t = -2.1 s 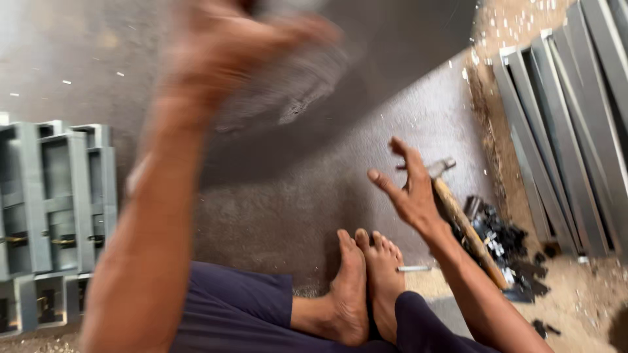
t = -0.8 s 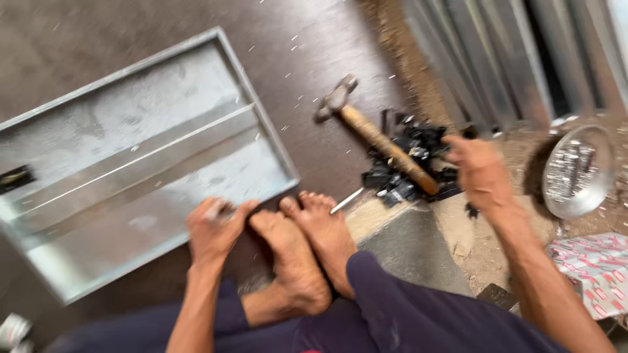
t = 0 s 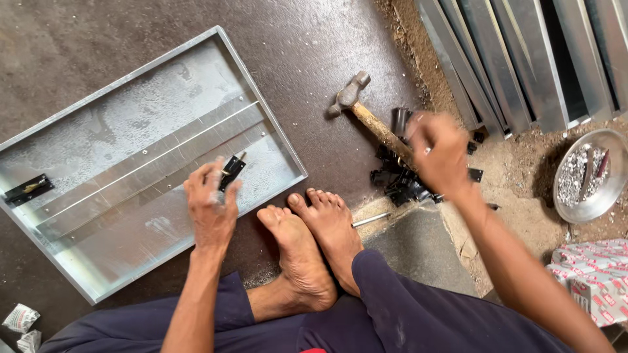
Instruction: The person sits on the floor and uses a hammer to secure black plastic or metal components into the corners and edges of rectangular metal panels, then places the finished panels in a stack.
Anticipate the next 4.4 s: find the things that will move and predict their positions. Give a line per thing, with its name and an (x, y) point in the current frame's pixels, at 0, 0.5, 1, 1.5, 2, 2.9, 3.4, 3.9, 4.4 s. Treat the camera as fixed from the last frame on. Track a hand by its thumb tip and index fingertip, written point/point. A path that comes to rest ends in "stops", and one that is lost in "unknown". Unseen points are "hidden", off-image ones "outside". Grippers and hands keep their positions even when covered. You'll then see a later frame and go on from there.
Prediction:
wooden-handled hammer: (378, 127) (378, 127) (378, 127) (378, 127) (378, 127) (314, 81) (291, 80) (380, 63) (347, 81)
black latch with brass pin: (232, 171) (236, 167) (230, 59) (229, 38) (231, 35) (242, 52) (243, 59) (240, 49) (240, 49)
thin metal punch: (371, 220) (371, 220) (371, 220) (371, 220) (371, 220) (371, 220) (371, 220) (319, 147) (226, 17)
left hand: (242, 184)/(224, 161) (235, 179)/(229, 175) (235, 80)/(231, 73) (241, 72)/(231, 62) (245, 65)/(236, 55) (255, 74)/(246, 69) (256, 76)/(247, 77) (349, 189)/(354, 177) (243, 31)/(240, 17)
right hand: (406, 132)/(410, 133) (422, 88)/(426, 90) (303, 50)/(301, 46) (264, 61)/(273, 52) (266, 67)/(273, 56) (341, 123)/(350, 136) (321, 110)/(339, 129) (391, 103)/(393, 129) (368, 123)/(369, 144)

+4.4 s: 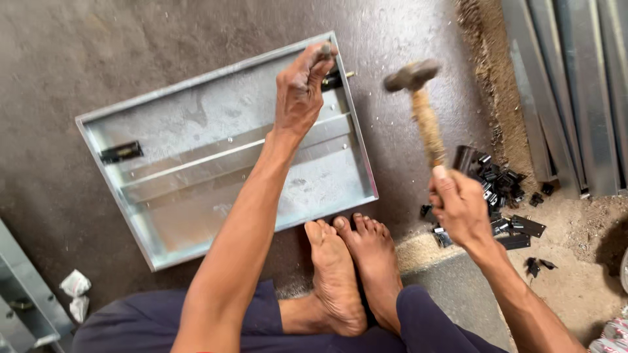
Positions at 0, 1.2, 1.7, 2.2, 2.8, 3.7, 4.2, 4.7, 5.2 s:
rectangular metal panel: (234, 155) (234, 155) (234, 155) (234, 155) (234, 155) (234, 155) (234, 155) (217, 102) (245, 173)
wooden-handled hammer: (428, 129) (507, 130) (506, 140) (416, 148) (565, 113) (442, 211) stops
thin metal punch: (324, 53) (358, 115) (472, 153) stops
thick cylindrical steel punch: (463, 159) (463, 159) (390, 103) (333, 76) (341, 74) (426, 130) stops
left hand: (328, 61)/(330, 48) (391, 125)/(395, 126) (398, 118)/(401, 102) (326, 78)/(337, 64) (336, 78)/(344, 60) (320, 146)/(314, 137) (281, 246)/(269, 238) (184, 168)/(153, 175) (300, 246)/(285, 247)
right hand: (439, 174)/(433, 193) (504, 176)/(489, 199) (496, 196)/(488, 204) (436, 188)/(431, 202) (486, 170)/(464, 170) (503, 153)/(507, 148) (506, 152)/(511, 151) (329, 102)/(329, 94) (454, 233)/(482, 209)

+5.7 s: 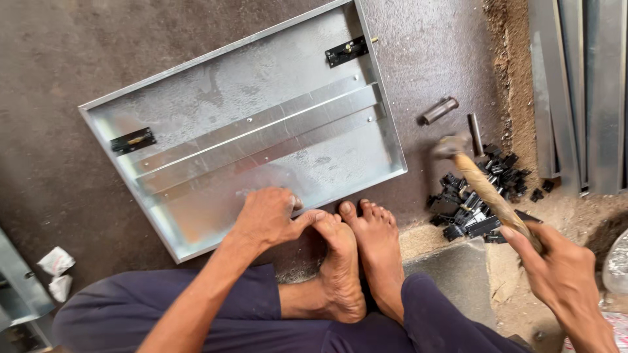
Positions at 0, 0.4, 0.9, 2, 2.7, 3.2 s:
rectangular metal panel: (250, 132) (270, 115) (266, 117) (277, 115) (274, 122) (272, 122)
wooden-handled hammer: (486, 191) (408, 112) (414, 113) (432, 118) (440, 98) (597, 125)
left hand: (318, 206)/(295, 202) (348, 28)/outside (354, 36)/(325, 1) (356, 42)/(328, 4) (351, 47)/outside (352, 50)/outside
right hand: (508, 236)/(523, 229) (433, 159)/(429, 169) (430, 152)/(430, 175) (437, 155)/(428, 172) (445, 154)/(430, 167) (486, 151)/(474, 164)

